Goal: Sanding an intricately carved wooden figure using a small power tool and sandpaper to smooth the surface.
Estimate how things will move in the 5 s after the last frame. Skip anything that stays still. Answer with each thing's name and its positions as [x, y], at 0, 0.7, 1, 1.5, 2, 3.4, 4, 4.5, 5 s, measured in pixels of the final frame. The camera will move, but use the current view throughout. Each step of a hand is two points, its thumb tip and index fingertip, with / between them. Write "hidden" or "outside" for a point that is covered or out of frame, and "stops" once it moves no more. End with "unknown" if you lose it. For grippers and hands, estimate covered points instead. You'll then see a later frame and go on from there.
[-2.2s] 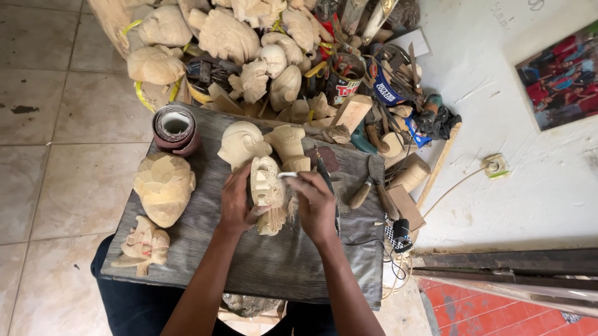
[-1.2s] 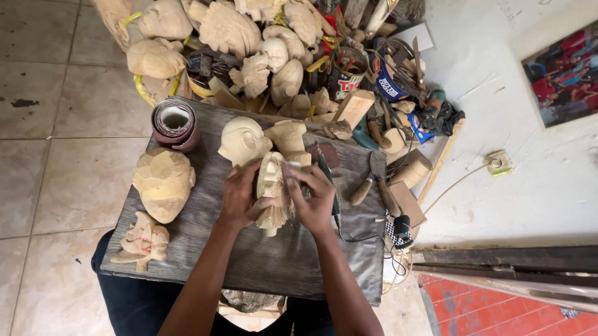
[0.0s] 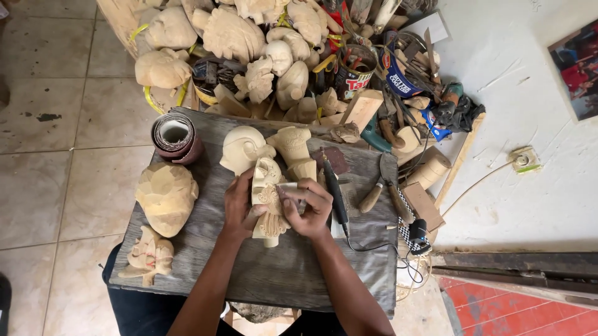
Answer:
small folded piece of sandpaper: [288, 189] [287, 198] [288, 185] [281, 202] [283, 189] [284, 201] [286, 179] [283, 195] [285, 186]
left hand: [266, 210]/[261, 166] [259, 207]/[258, 165] [259, 207]/[258, 166] [255, 207]/[255, 168] [258, 210]/[259, 168] [259, 209]/[257, 166] [261, 210]/[259, 166] [256, 208]/[256, 168] [248, 205]/[255, 168]
right hand: [283, 198]/[282, 194] [282, 203]/[281, 204] [282, 194]/[280, 192] [276, 208]/[275, 206] [280, 199]/[277, 194] [283, 204]/[283, 206] [282, 182]/[279, 187] [278, 203]/[281, 206] [279, 194]/[279, 195]

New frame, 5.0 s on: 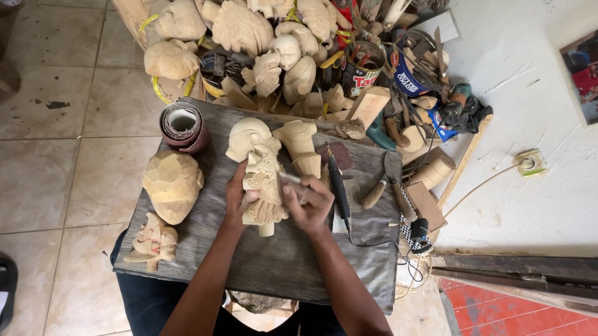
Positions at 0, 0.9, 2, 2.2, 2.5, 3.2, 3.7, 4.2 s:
ornately carved wooden puppet head: [263, 188] [261, 187] [271, 192] [270, 192] [271, 191] [271, 192] [258, 187] [253, 180]
small folded piece of sandpaper: [290, 179] [291, 175] [292, 175] [293, 173] [293, 168] [292, 179] [302, 175] [290, 179]
left hand: [252, 196]/[261, 160] [244, 191]/[256, 160] [272, 203]/[267, 161] [270, 203]/[268, 160] [269, 200]/[268, 156] [269, 202]/[271, 158] [245, 189]/[254, 153] [246, 185]/[247, 149]
right hand: [284, 187]/[283, 187] [288, 177]/[286, 186] [290, 181]/[288, 191] [291, 178]/[289, 188] [288, 169]/[286, 178] [289, 183]/[287, 191] [307, 179]/[295, 180] [285, 185]/[282, 179]

